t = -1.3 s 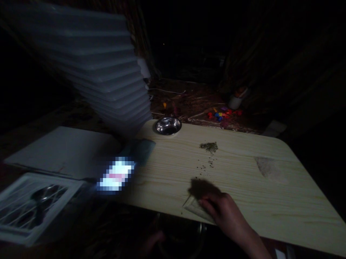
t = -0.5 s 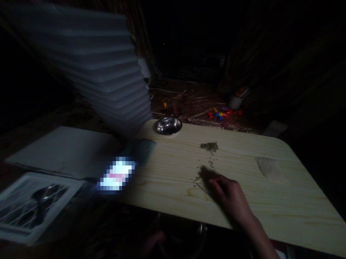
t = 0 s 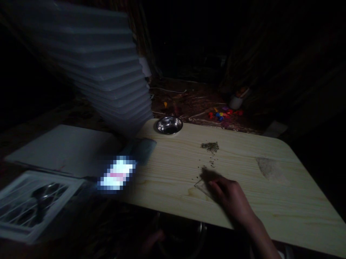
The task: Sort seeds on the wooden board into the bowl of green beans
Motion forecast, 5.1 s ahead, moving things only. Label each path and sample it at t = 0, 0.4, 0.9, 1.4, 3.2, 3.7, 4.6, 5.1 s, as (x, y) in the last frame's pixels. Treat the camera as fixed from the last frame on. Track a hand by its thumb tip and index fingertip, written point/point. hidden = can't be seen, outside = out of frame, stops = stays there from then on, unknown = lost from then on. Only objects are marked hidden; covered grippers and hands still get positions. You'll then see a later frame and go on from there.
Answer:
clear plastic scraper: (205, 189) (204, 179) (205, 177) (201, 183) (216, 181) (209, 179) (193, 203) (207, 168)
small scatter of loose seeds: (206, 166) (210, 163) (210, 160) (209, 163) (208, 167) (207, 165) (207, 164) hidden
right hand: (213, 185)/(210, 189) (212, 176)/(211, 179) (213, 176)/(210, 179) (208, 181)/(206, 185) (224, 179)/(222, 181) (218, 177)/(215, 179) (198, 193)/(195, 197) (214, 164)/(212, 167)

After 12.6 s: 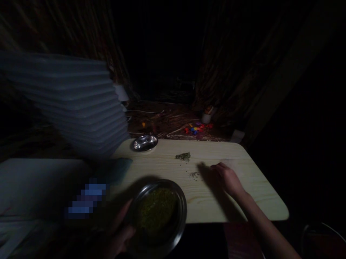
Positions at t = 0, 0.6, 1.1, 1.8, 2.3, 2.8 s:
steel bowl of green beans: (158, 217) hidden hidden (188, 245) (187, 248) (186, 251)
right hand: (215, 172)/(210, 172) (212, 184)/(206, 177) (213, 175)/(209, 175) (220, 195)/(215, 186) (209, 204)/(201, 191) (204, 234)/(192, 221)

